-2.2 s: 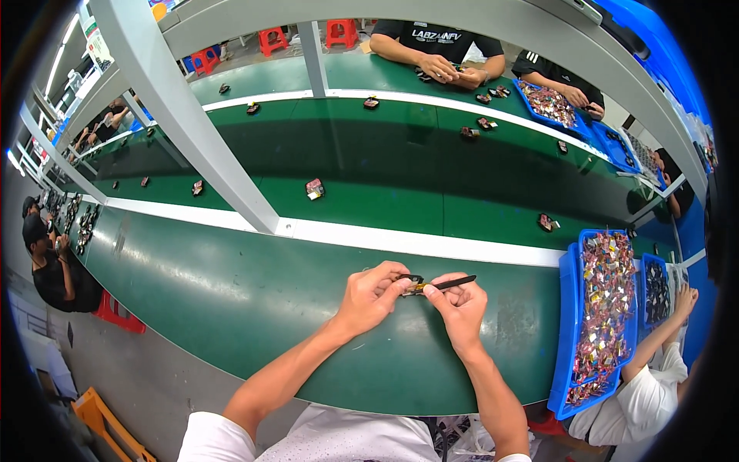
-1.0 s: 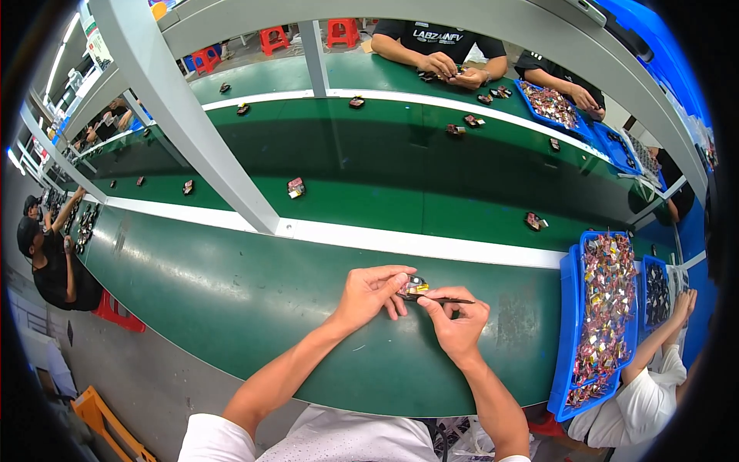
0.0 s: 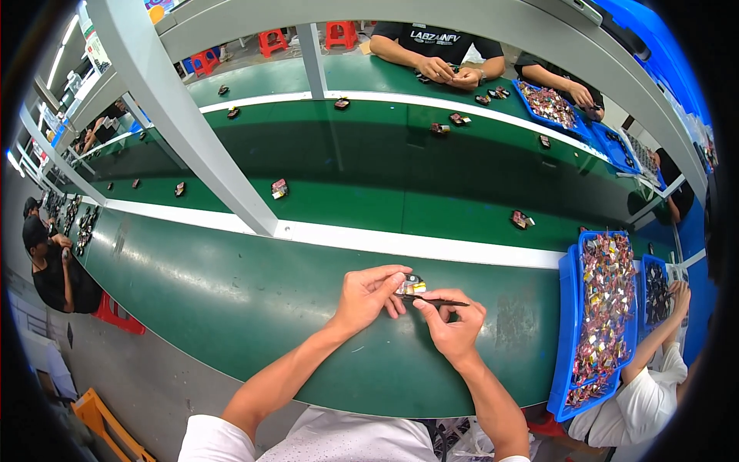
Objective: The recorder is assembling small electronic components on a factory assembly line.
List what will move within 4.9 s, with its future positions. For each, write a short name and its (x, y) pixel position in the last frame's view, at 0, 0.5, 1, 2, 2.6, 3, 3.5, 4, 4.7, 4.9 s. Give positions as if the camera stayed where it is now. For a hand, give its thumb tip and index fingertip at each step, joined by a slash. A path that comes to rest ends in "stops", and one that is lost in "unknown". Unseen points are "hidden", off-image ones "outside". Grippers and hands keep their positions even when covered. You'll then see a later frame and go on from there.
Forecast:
black tweezers: (440, 301) (430, 309) (425, 303) (426, 294) (444, 284) (449, 285) (444, 290) (446, 287) (449, 292) (447, 295)
small black electronic module with battery: (410, 286) (414, 288) (409, 284) (320, 190) stops
small black electronic module with battery: (521, 219) (521, 219) (521, 219) (503, 219) (457, 249) (416, 294) stops
left hand: (401, 277)/(410, 271) (405, 285)/(410, 272) (401, 273)/(403, 270) (482, 209)/(475, 207) (431, 235)/(424, 233) (403, 285)/(400, 279) (402, 283)/(398, 278) (406, 286)/(403, 279) stops
right hand: (420, 300)/(427, 296) (414, 304)/(417, 305) (410, 297)/(416, 295) (415, 293)/(423, 289) (427, 284)/(434, 286) (427, 288)/(434, 284) (421, 294)/(429, 289) stops

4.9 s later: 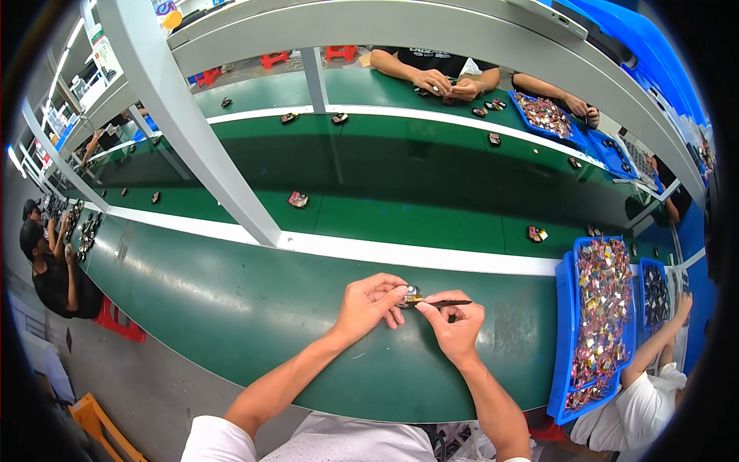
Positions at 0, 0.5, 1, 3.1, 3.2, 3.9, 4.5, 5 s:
black tweezers: (445, 303) (444, 304) (435, 309) (422, 306) (419, 305) (445, 294) (442, 300) (446, 295)
small black electronic module with battery: (411, 297) (410, 294) (410, 295) (312, 200) stops
small black electronic module with battery: (537, 233) (537, 233) (537, 233) (482, 229) (479, 227) (405, 283) (409, 291) (412, 293)
left hand: (403, 290)/(406, 287) (401, 289)/(404, 284) (400, 289)/(404, 284) (484, 220)/(476, 220) (480, 219)/(472, 219) (399, 276)/(397, 275) (401, 284)/(399, 280) (403, 288)/(402, 282)

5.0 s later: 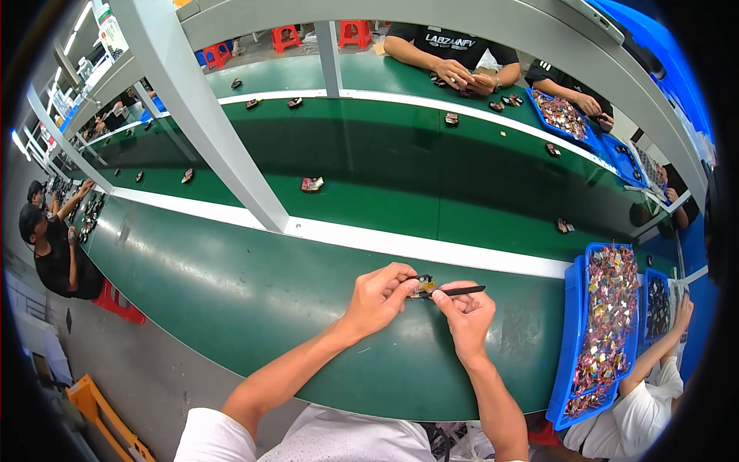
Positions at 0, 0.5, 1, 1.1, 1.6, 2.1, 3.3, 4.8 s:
black tweezers: (457, 291) (459, 292) (455, 301) (456, 302) (454, 301) (451, 304) (439, 306) (428, 303)
small black electronic module with battery: (421, 286) (422, 288) (422, 289) (422, 290) (422, 288) (421, 288) (435, 284) (309, 181)
small black electronic module with battery: (563, 225) (563, 225) (563, 225) (563, 225) (563, 225) (563, 225) (563, 225) (504, 215)
left hand: (414, 282)/(413, 275) (414, 282)/(418, 273) (414, 282)/(420, 278) (414, 283)/(420, 279) (412, 281)/(418, 279) (411, 280)/(417, 278) (409, 273)/(411, 267) (490, 208)/(478, 211)
right hand: (437, 294)/(444, 287) (437, 295)/(444, 289) (434, 300)/(442, 299) (433, 301)/(441, 299) (432, 300)/(438, 295) (430, 301)/(437, 296) (424, 301)/(431, 300) (417, 300)/(423, 298)

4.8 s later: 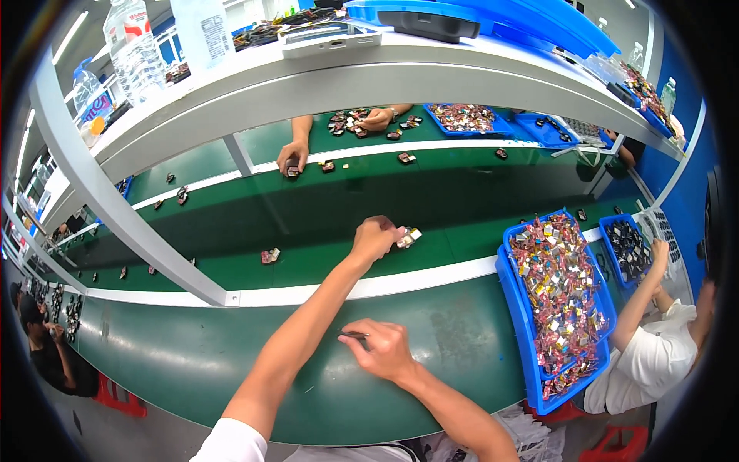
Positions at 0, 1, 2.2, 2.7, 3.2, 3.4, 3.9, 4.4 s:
black tweezers: (356, 336) (383, 322) (382, 320) (379, 331) (377, 332) (377, 330) (375, 329) (372, 335)
small black electronic module with battery: (405, 237) (313, 325) (319, 326) (322, 326) stops
left hand: (402, 233)/(392, 240) (340, 320)/(339, 316) (342, 323)/(344, 318) (337, 320)/(346, 318) stops
right hand: (346, 335)/(350, 333) (362, 328)/(367, 324) (362, 327)/(367, 322) (358, 333)/(364, 330) (357, 333)/(361, 329) (358, 333)/(363, 329) (357, 333)/(361, 327) (356, 338)/(360, 334)

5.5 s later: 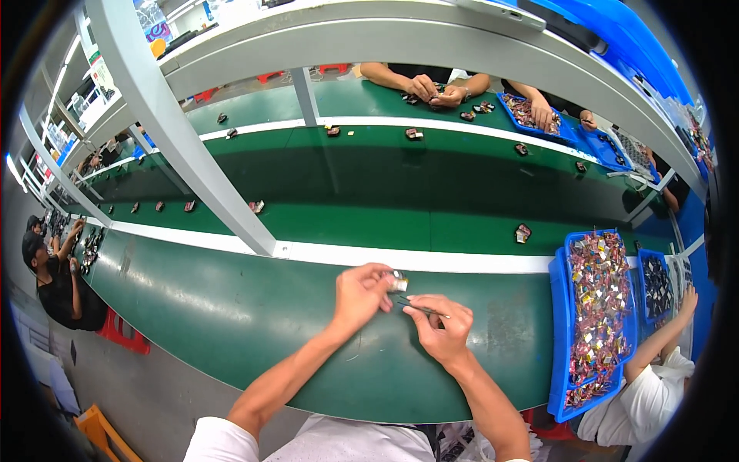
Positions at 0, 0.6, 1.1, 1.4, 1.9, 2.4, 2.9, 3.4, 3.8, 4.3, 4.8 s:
black tweezers: (423, 310) (419, 303) (419, 311) (417, 308) (413, 308) (444, 292) (436, 302) (433, 302) (435, 300) (438, 299) (433, 311)
small black electronic module with battery: (396, 282) (317, 211) stops
small black electronic module with battery: (522, 233) (522, 233) (510, 235) (505, 239) (472, 238) (388, 289) (390, 298) stops
left hand: (391, 277)/(393, 273) (425, 201)/(419, 201) (507, 229)/(502, 220) (496, 234)/(490, 225) (445, 229)/(442, 227) (377, 283)/(380, 276) (389, 293)/(393, 286) (393, 299)/(395, 290) stops
right hand: (409, 306)/(415, 305) (410, 302)/(416, 301) (405, 306)/(410, 304) (406, 306)/(411, 304) (403, 309)/(411, 304) (428, 296)/(434, 292) (417, 308)/(424, 302) (415, 309)/(421, 304) (417, 307)/(422, 301) (417, 306)/(422, 301) (413, 310)/(418, 307)

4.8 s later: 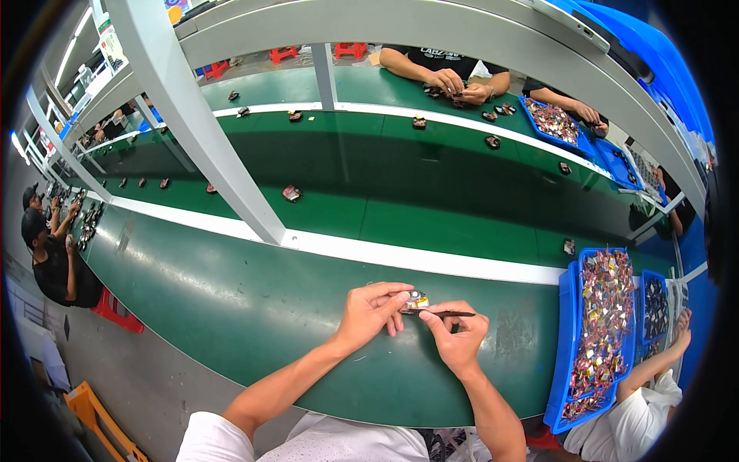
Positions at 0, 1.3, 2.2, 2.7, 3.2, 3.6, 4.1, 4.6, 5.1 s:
black tweezers: (446, 313) (446, 320) (437, 326) (433, 330) (424, 330) (430, 315) (437, 296) (426, 311) (426, 313)
small black electronic module with battery: (416, 303) (415, 308) (410, 304) (413, 306) (409, 304) (394, 234) (375, 207) stops
left hand: (404, 295)/(412, 290) (403, 300)/(412, 293) (401, 293)/(408, 290) (408, 303)/(411, 292) (403, 299)/(405, 292) (393, 230)/(393, 228) (388, 277)/(393, 257) (406, 309)/(408, 304) (406, 312)/(408, 307)
right hand: (425, 311)/(431, 308) (422, 318)/(430, 315) (415, 320)/(423, 317) (415, 323)/(418, 325) (411, 320)/(415, 324) (417, 309)/(425, 306) (426, 293)/(432, 293) (413, 310)/(419, 308) (409, 321)/(419, 296)

